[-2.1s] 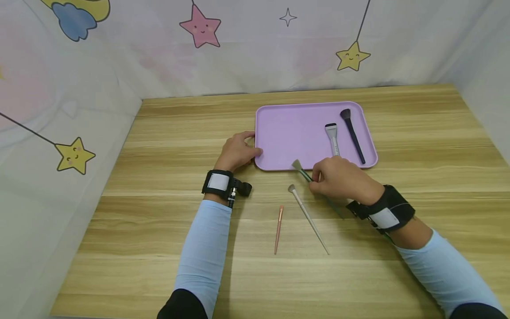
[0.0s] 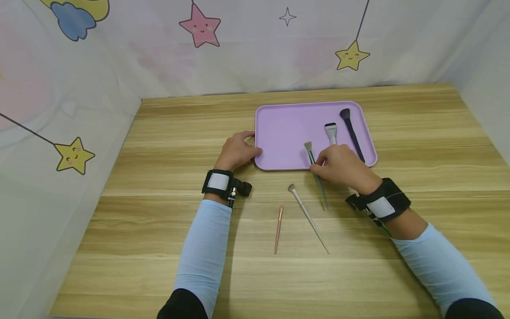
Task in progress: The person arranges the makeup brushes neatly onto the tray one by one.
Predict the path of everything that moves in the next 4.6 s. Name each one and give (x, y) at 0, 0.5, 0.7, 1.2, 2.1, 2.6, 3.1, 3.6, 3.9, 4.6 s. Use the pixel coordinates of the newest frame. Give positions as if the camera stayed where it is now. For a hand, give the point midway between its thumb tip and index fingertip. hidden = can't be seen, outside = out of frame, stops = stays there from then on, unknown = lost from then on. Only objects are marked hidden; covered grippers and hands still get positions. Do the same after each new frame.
green makeup brush: (316, 174) (314, 170) (315, 166) (313, 160) (314, 147) (312, 143) stops
right hand: (310, 169) (309, 164) (308, 160) (307, 154) (307, 142) stops

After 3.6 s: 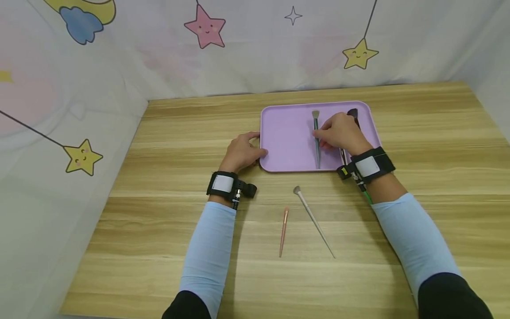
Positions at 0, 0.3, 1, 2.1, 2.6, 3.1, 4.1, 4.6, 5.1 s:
right hand: (310, 137) (309, 142) (311, 141) (306, 147) (302, 151) (299, 156) (298, 172) (297, 179) (297, 189)

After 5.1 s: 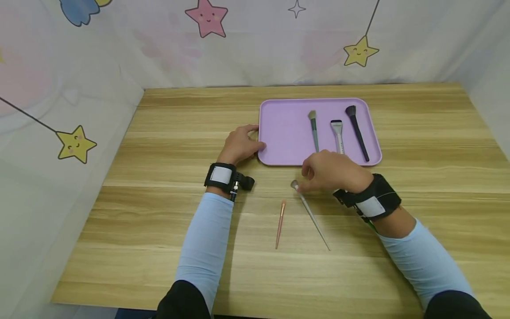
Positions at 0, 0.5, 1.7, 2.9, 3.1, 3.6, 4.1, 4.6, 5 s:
thin white makeup brush: (311, 215) (311, 215) (313, 207) (296, 184) (294, 181) (294, 168) (295, 163) (297, 160) (298, 156)
right hand: (296, 184) (300, 194) (302, 200) (286, 179) (285, 175) (288, 165) (288, 158) (289, 154) (291, 150)

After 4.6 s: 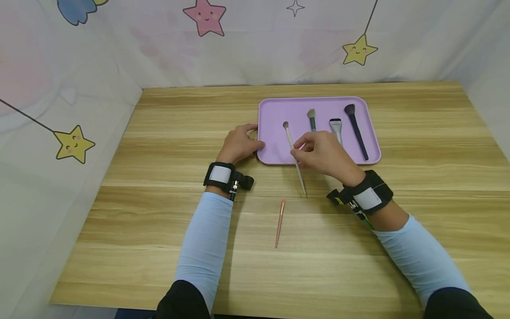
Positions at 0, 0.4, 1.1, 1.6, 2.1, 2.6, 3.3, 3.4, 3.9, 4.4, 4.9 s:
thin white makeup brush: (296, 159) (297, 155) (300, 150) (298, 146) (298, 144) (299, 139) (298, 132) (298, 131) (298, 130) (296, 132) (295, 137)
right hand: (288, 153) (290, 149) (293, 144) (291, 139) (291, 137) (292, 132) (292, 127) (292, 125) (292, 124) (291, 128) (289, 131)

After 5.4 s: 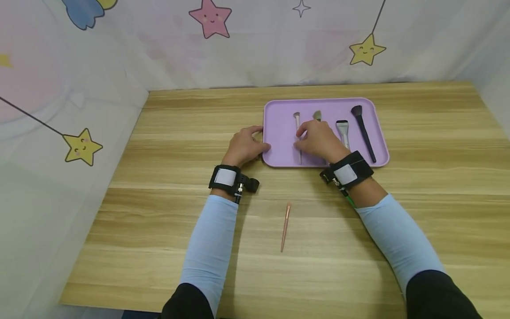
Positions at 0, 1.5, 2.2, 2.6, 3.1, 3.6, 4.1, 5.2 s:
right hand: (291, 141) (285, 152) (283, 161) (280, 169) (278, 177) (277, 188) (278, 195) (284, 211)

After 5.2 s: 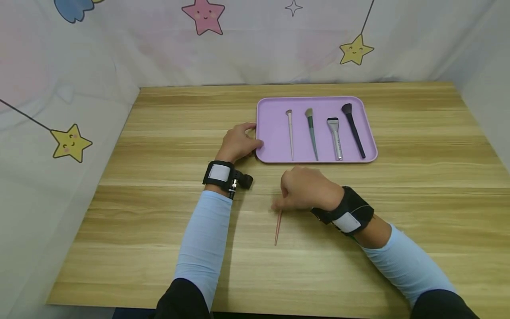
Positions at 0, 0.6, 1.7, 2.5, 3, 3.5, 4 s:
small rose-gold makeup brush: (278, 222) (278, 224) (276, 203) (275, 182) (275, 169) (278, 161) (279, 156)
right hand: (277, 206) (277, 215) (282, 205) (277, 187) (274, 176) (275, 167) (275, 159)

